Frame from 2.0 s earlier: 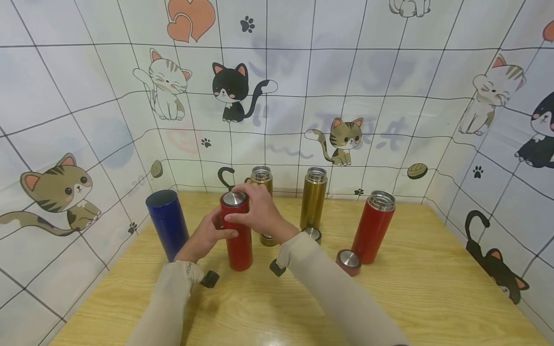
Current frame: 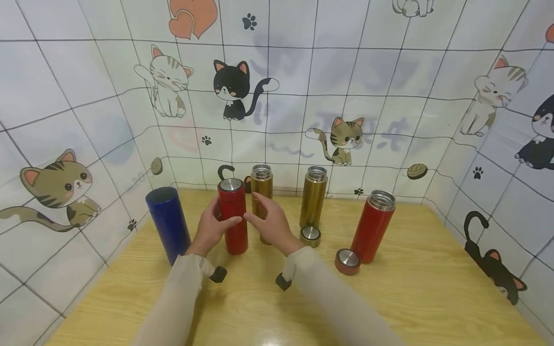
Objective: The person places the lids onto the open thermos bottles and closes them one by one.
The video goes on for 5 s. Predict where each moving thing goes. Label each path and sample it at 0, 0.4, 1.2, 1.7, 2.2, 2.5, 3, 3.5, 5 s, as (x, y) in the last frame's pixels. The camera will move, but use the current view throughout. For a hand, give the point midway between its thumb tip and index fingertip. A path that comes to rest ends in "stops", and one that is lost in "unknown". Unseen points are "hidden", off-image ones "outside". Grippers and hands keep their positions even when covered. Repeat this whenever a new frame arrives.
red thermos bottle: (235, 223) (233, 217) (229, 212) (225, 208) stops
red lid with steel top: (231, 188) (230, 184) (225, 180) (221, 177) stops
gold lid with steel top: (268, 237) (268, 237) (267, 233) (268, 237) (272, 241) (275, 240) (277, 233) (278, 230) (283, 216)
left hand: (239, 204) (236, 199) (230, 194) (225, 191) (223, 189) (223, 189) (218, 191) (220, 199) (262, 193)
right hand: (252, 203) (263, 214) (267, 231) (270, 237) (274, 243) (275, 246) (278, 234) (278, 230) (281, 213)

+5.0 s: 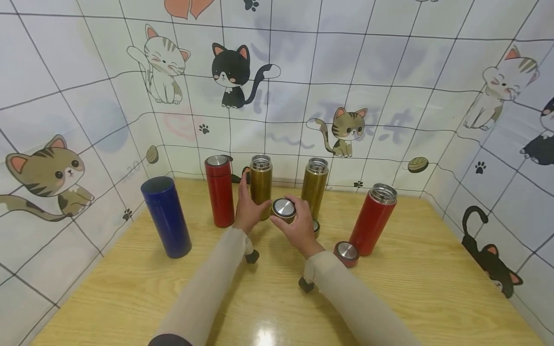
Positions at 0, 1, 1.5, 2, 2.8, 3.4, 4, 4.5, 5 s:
gold thermos bottle: (261, 188) (262, 194) (262, 199) (262, 203) (261, 207) (262, 207) stops
gold lid with steel top: (283, 210) (283, 206) (285, 200) (282, 184) (272, 175) (266, 172) (262, 177) stops
left hand: (262, 186) (265, 190) (267, 198) (269, 203) (269, 206) (269, 207) (269, 209) (269, 206) (268, 191)
right hand: (281, 206) (282, 202) (284, 196) (281, 178) (272, 169) (261, 166) (256, 174) (257, 176) (260, 178)

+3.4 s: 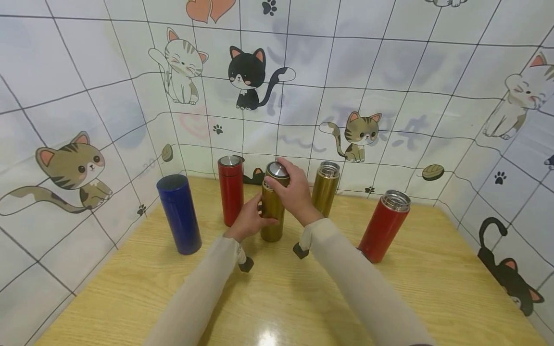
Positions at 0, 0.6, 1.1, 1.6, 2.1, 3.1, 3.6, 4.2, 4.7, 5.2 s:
left hand: (279, 209) (280, 211) (280, 208) (279, 193) stops
right hand: (274, 167) (269, 176) (269, 178) (272, 180) (271, 181) (277, 183) stops

